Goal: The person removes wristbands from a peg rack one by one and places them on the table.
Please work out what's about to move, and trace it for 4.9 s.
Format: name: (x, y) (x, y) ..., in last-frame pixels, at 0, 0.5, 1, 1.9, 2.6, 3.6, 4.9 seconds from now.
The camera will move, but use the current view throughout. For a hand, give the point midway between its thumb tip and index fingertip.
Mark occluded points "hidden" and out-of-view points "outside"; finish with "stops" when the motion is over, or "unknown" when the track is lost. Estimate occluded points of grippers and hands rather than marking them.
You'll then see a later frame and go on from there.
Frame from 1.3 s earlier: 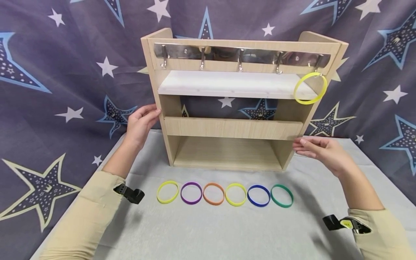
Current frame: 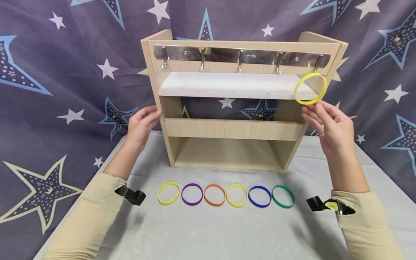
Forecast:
yellow wristband: (311, 88) (309, 89) (314, 84) (307, 98) (300, 124) (286, 153) (302, 178)
right hand: (309, 104) (304, 101) (311, 94) (310, 103) (303, 125) (291, 149) (306, 172)

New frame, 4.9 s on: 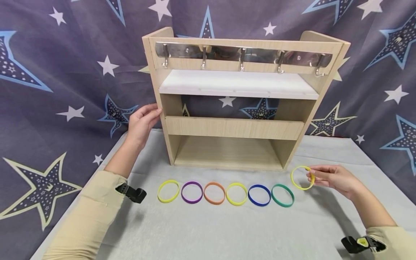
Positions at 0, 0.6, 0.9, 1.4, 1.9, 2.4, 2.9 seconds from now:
yellow wristband: (302, 178) (304, 188) (304, 191) stops
left hand: (158, 108) (158, 108) (158, 108) (157, 108) (158, 108) (158, 108) (146, 114)
right hand: (305, 171) (303, 182) (305, 185) (307, 189) (307, 188) (308, 180) (313, 154)

